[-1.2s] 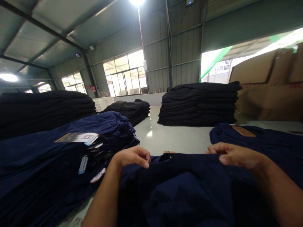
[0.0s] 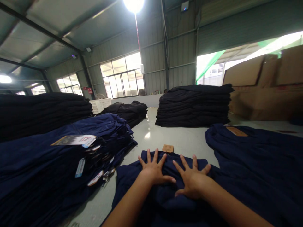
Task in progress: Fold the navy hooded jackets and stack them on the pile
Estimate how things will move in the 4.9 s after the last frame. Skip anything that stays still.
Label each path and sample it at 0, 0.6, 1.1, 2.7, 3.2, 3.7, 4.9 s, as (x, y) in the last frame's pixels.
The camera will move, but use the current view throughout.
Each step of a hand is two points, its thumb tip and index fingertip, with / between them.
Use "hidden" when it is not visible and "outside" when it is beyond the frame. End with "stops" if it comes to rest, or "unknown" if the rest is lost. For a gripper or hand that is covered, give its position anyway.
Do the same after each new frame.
navy hooded jacket: (170, 197) (170, 195) (171, 196) (171, 205) (173, 213) (173, 205) outside
left hand: (174, 178)/(166, 154) (169, 164)/(166, 157) (169, 171)/(169, 160) (166, 173)/(160, 157) (145, 180)/(142, 167) (145, 155)/(143, 154) (121, 187)/(127, 184)
right hand: (176, 190)/(174, 161) (177, 187)/(174, 165) (177, 159)/(176, 159) (174, 178)/(174, 162) (198, 182)/(200, 172) (207, 173)/(202, 170) (249, 205)/(216, 190)

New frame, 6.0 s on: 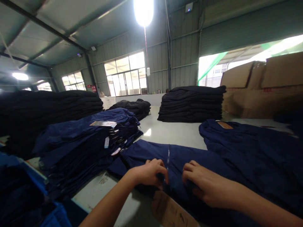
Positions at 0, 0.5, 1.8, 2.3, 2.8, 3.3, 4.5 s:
navy hooded jacket: (178, 173) (179, 171) (173, 167) (172, 165) (172, 164) (175, 167) (174, 170)
left hand: (161, 188)/(168, 183) (161, 154)/(161, 171) (148, 144)/(145, 139) (152, 146)/(150, 141) (160, 170)/(164, 153) (163, 172)/(165, 162) (157, 162)/(153, 154)
right hand: (201, 196)/(184, 192) (171, 187)/(165, 188) (167, 183)/(161, 169) (162, 179)/(159, 184) (164, 164)/(165, 167) (165, 172)/(166, 169) (181, 165)/(183, 155)

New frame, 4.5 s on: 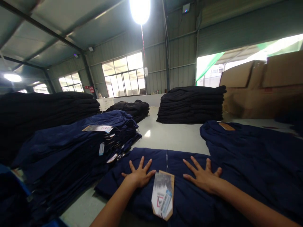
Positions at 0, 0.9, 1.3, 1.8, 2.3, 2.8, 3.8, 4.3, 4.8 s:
navy hooded jacket: (175, 180) (167, 179) (165, 175) (161, 166) (147, 158) (135, 99) (76, 124) (75, 128) (74, 132)
left hand: (157, 171)/(153, 161) (131, 210)/(151, 183) (135, 198)/(147, 175) (140, 192)/(153, 174) (141, 164)/(151, 159) (117, 86)/(123, 86) (78, 122)/(79, 120) unknown
right hand: (183, 174)/(185, 161) (194, 205)/(167, 196) (189, 196)/(165, 186) (187, 181)/(163, 175) unknown

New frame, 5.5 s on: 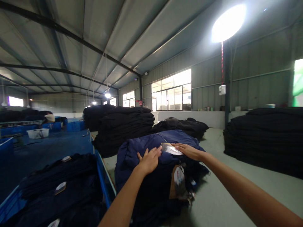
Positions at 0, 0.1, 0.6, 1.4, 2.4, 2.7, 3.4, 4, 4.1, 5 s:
navy hooded jacket: (156, 150) (157, 150) outside stops
left hand: (159, 152)/(162, 147) (159, 154)/(161, 149) (235, 180)/(238, 176) unknown
right hand: (174, 147)/(171, 145) (175, 147)/(171, 145) (223, 176)/(214, 168) unknown

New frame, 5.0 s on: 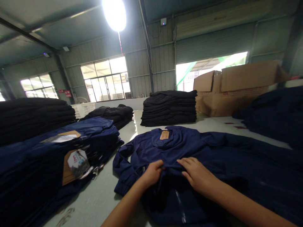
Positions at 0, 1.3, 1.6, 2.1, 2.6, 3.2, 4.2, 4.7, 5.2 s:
navy hooded jacket: (170, 173) (179, 170) (198, 171) (191, 171) (183, 180) (182, 179) (201, 160) (204, 152) (204, 152)
left hand: (164, 168)/(165, 168) (181, 177)/(178, 163) (204, 174)/(195, 157) (174, 171)/(172, 157) (184, 176)/(184, 160) (207, 195)/(201, 178) (262, 190)/(274, 195) (264, 191)/(273, 196) (265, 191)/(274, 197)
right hand: (184, 172)/(177, 161) (194, 172)/(189, 161) (220, 174)/(212, 160) (224, 162)/(222, 154) (207, 174)/(203, 160) (222, 192)/(207, 173) outside unknown

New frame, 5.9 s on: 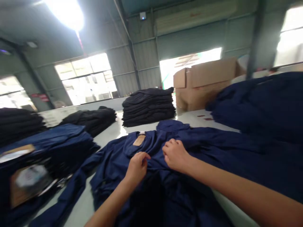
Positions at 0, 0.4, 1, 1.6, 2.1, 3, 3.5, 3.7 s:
navy hooded jacket: (151, 177) (132, 181) (129, 187) (117, 200) (123, 190) (130, 177) (123, 181) (121, 183)
left hand: (143, 161)/(150, 160) (124, 183)/(125, 169) (115, 207)/(119, 185) (78, 223)/outside (108, 207)/(113, 175) (120, 193)/(125, 170) (103, 171)/(108, 164) (92, 178)/(96, 164)
right hand: (166, 155)/(165, 155) (144, 159)/(145, 159) unknown

